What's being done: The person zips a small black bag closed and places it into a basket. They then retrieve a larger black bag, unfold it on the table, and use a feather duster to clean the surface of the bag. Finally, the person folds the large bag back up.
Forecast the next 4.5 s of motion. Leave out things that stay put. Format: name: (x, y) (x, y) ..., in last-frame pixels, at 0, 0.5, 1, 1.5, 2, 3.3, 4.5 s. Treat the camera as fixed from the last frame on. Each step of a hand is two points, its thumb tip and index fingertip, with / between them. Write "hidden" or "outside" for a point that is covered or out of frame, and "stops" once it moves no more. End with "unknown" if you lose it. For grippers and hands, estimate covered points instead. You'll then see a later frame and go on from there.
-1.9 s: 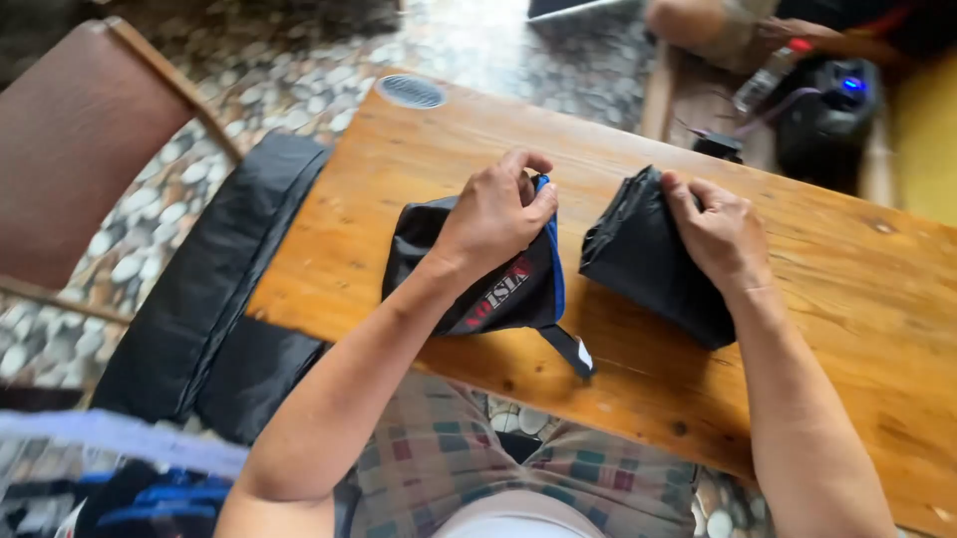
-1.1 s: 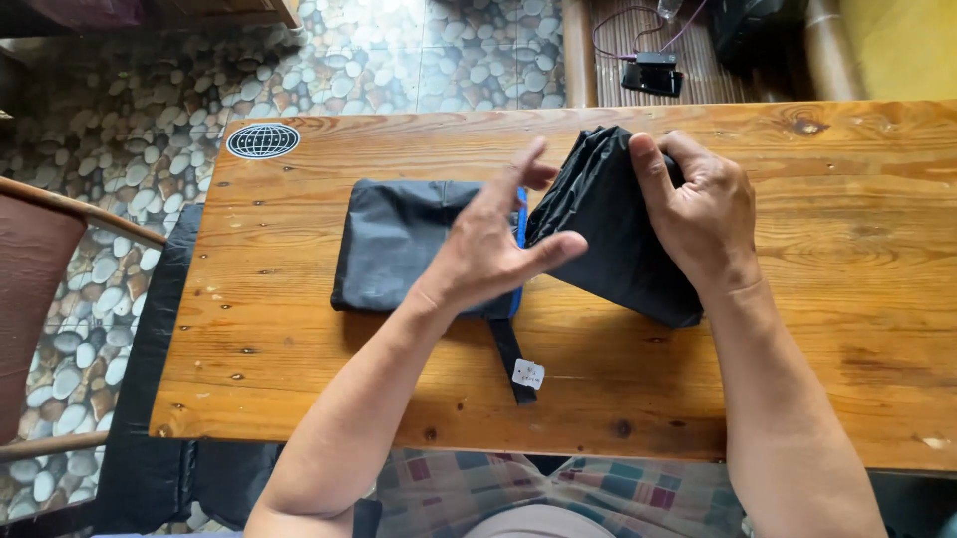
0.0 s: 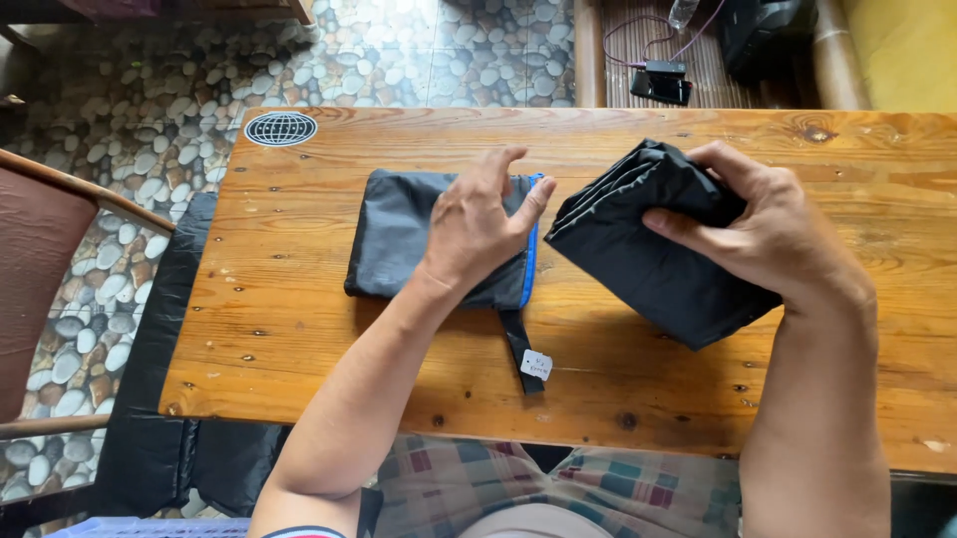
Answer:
small black pouch with blue zipper: (441, 242) (442, 228) (454, 165) (462, 144) (473, 91) (501, 75) (469, 97)
folded black fabric: (661, 247) (673, 233) (639, 210) (618, 203) (623, 206) (640, 207) (628, 215)
left hand: (551, 185)/(525, 153) (524, 174)/(508, 170) (519, 126)/(517, 84) (548, 118)/(536, 103) (589, 157)/(585, 125) (618, 191)/(635, 151) (588, 219)/(609, 150)
right hand: (652, 223)/(658, 184) (661, 196)/(671, 164) (640, 210)/(664, 152) (615, 211)/(647, 154) (602, 204)/(616, 160) (610, 187)/(618, 139) (578, 208)/(647, 162)

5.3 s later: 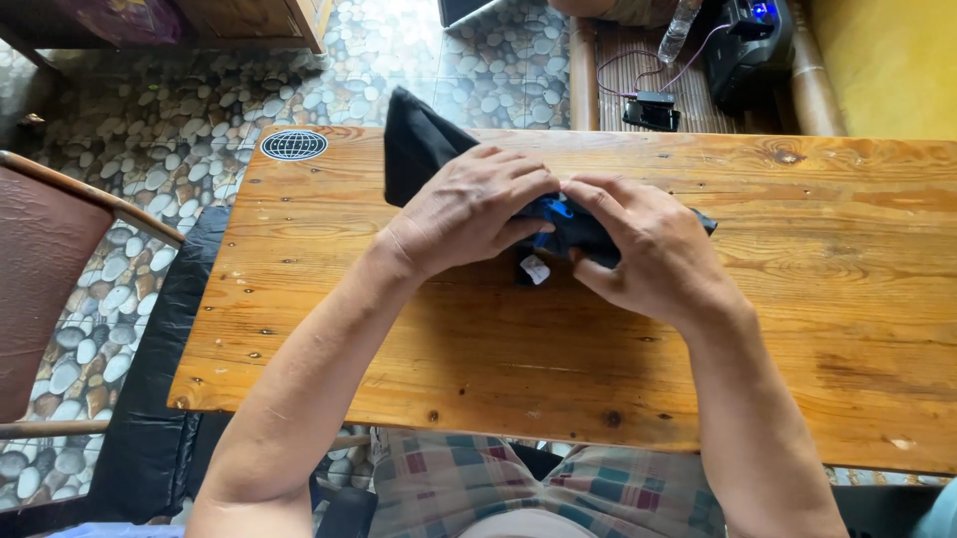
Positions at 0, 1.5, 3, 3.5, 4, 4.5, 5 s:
small black pouch with blue zipper: (456, 167) (449, 186) (428, 207) (439, 134) (548, 63) (548, 79) (525, 82)
folded black fabric: (601, 235) (582, 225) (582, 229) (584, 216) (583, 236) (585, 255) (587, 248)
left hand: (554, 229)/(556, 190) (527, 230)/(531, 190) (516, 214)/(505, 228) (549, 184)/(551, 165) (488, 153)/(495, 105) (556, 211)/(524, 148) (544, 181)/(474, 110)
right hand: (574, 255)/(569, 193) (573, 242)/(546, 198) (558, 259)/(525, 223) (567, 229)/(558, 173) (615, 202)/(634, 155) (617, 200)/(635, 156) (608, 202)/(625, 147)

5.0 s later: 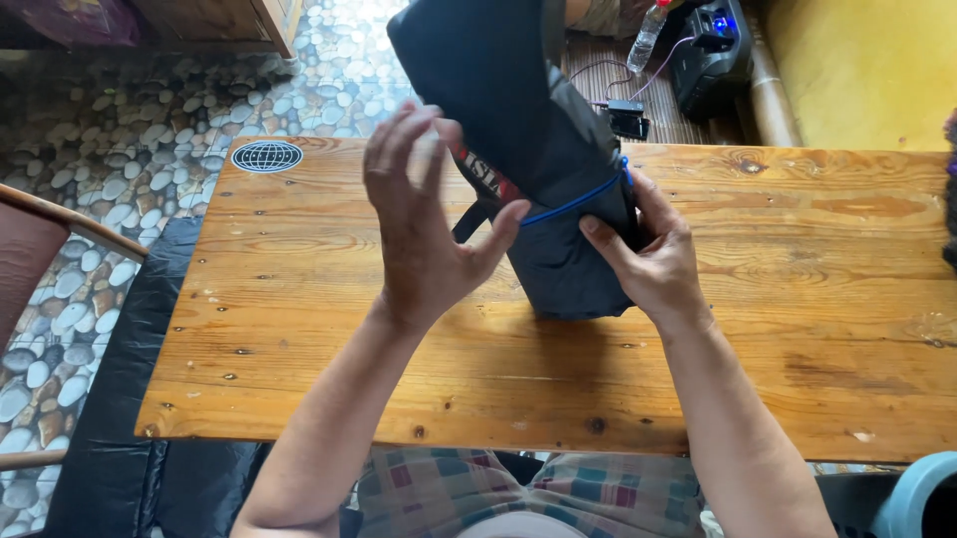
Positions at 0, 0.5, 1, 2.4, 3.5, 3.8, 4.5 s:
small black pouch with blue zipper: (505, 102) (467, 109) (465, 114) (521, 104) (486, 153) (567, 104) (510, 125)
folded black fabric: (568, 262) (560, 275) (560, 279) (539, 259) (556, 252) (562, 250) (531, 267)
left hand: (527, 199)/(457, 131) (565, 228)/(565, 179) (561, 247)/(563, 203) (530, 220)/(484, 157) (588, 233)/(635, 184) (559, 173)/(437, 79) (527, 183)/(470, 133)
right hand: (588, 217)/(603, 162) (565, 240)/(585, 188) (556, 248)/(582, 209) (543, 254)/(559, 223) (568, 256)/(591, 207) (581, 233)/(641, 166) (543, 254)/(568, 186)

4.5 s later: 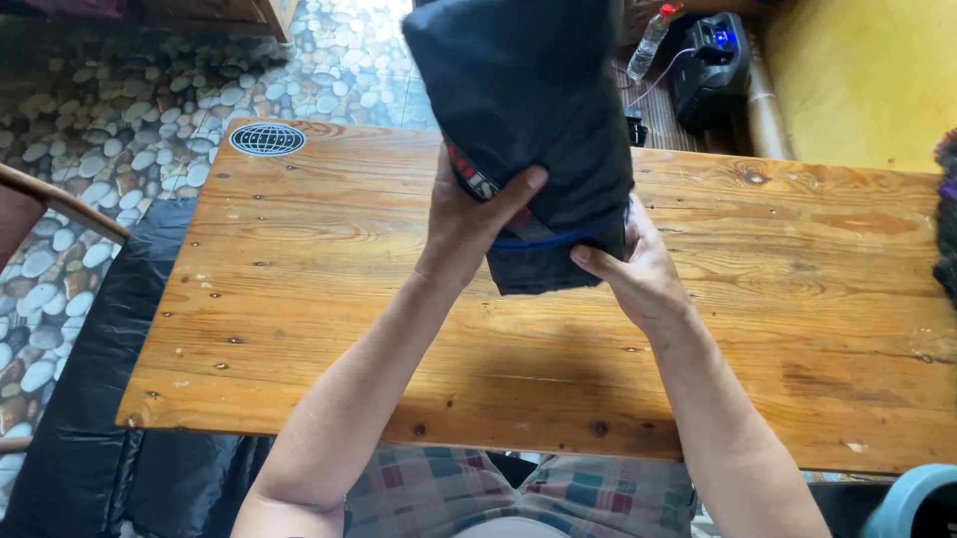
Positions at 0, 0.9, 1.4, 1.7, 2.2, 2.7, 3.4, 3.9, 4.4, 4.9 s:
small black pouch with blue zipper: (531, 120) (564, 140) (559, 139) (517, 127) (538, 135) (582, 187) (567, 202) (568, 209) (605, 234) (580, 276)
left hand: (547, 179)/(488, 125) (568, 207)/(519, 153) (578, 207)/(529, 164) (532, 166)/(481, 132) (563, 196)/(516, 154) (532, 178)/(492, 116) (512, 156)/(515, 154) (511, 174)/(510, 160) (521, 248)/(540, 196) (583, 270)/(597, 216)
right hand: (555, 253)/(583, 186) (568, 245)/(587, 230) (588, 235)/(593, 225) (592, 227)/(589, 202) (601, 208)/(611, 188) (651, 186)/(647, 169) (648, 194)/(647, 185) (643, 203)/(643, 181) (670, 209)/(680, 191) (612, 257)/(620, 228)

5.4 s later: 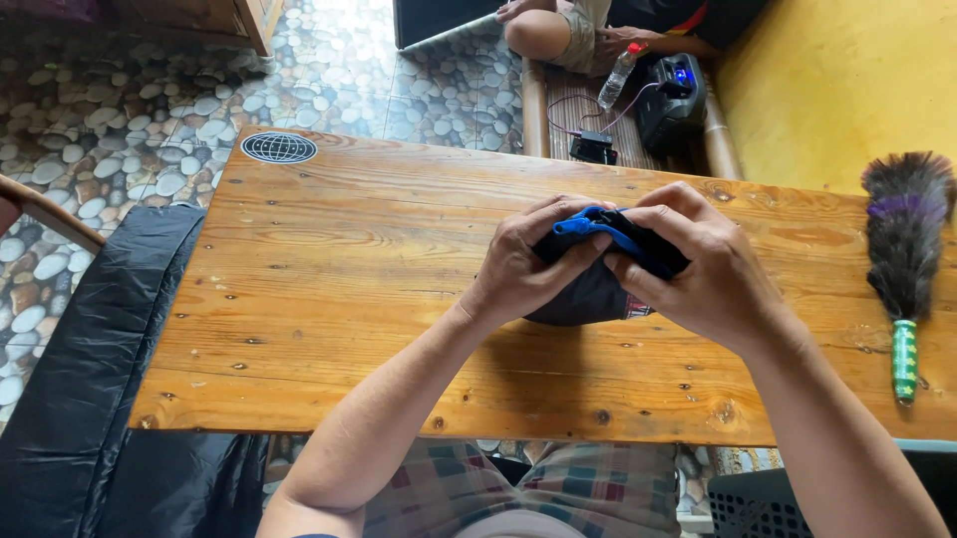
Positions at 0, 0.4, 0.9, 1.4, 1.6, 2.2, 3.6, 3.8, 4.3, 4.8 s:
small black pouch with blue zipper: (591, 273) (593, 277) (589, 283) (591, 280) (592, 281) (596, 286) (600, 294) (600, 295) (593, 291) (589, 291)
left hand: (603, 239)/(612, 215) (599, 236)/(605, 213) (587, 241)/(605, 227) (584, 238)/(586, 233) (589, 241)/(587, 239) (577, 253)/(586, 249) (600, 256)/(591, 257) (603, 257)/(613, 225) (588, 267)/(572, 213) (575, 256)/(571, 241)
right hand: (617, 260)/(615, 219) (619, 260)/(617, 229) (605, 258)/(598, 235) (641, 285)/(656, 240) (645, 280)/(649, 258) (641, 279)/(642, 277) (617, 266)/(615, 243) (618, 267)/(617, 254) (618, 262)/(619, 250) (626, 260)/(618, 251)

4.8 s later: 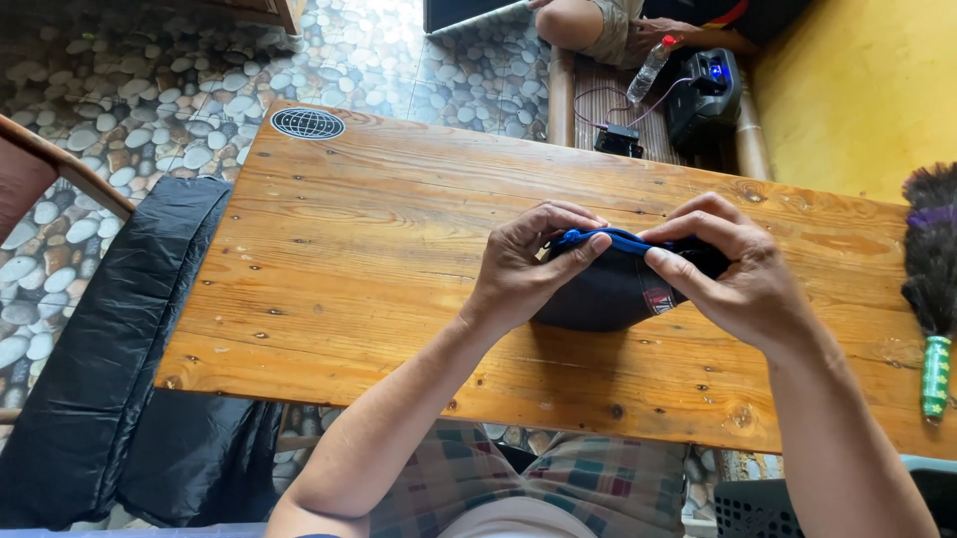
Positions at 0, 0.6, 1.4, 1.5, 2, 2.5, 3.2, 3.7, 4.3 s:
small black pouch with blue zipper: (613, 284) (605, 281) (599, 278) (601, 279) (602, 281) (594, 275) (602, 278) stops
left hand: (601, 247)/(598, 232) (581, 252)/(582, 236) (592, 239)/(584, 231) (590, 236)/(586, 225) (593, 229)/(585, 213) (588, 239)/(581, 196) (626, 276)/(610, 247) (619, 273)/(613, 252) (628, 281)/(637, 242)
right hand: (652, 255)/(645, 245) (560, 260)/(563, 247) (589, 211)/(601, 212) (597, 210)/(608, 214) (632, 213)/(645, 217) (654, 287)/(661, 250) (650, 284)/(649, 251) (655, 281)/(656, 256) (648, 284)/(640, 258)

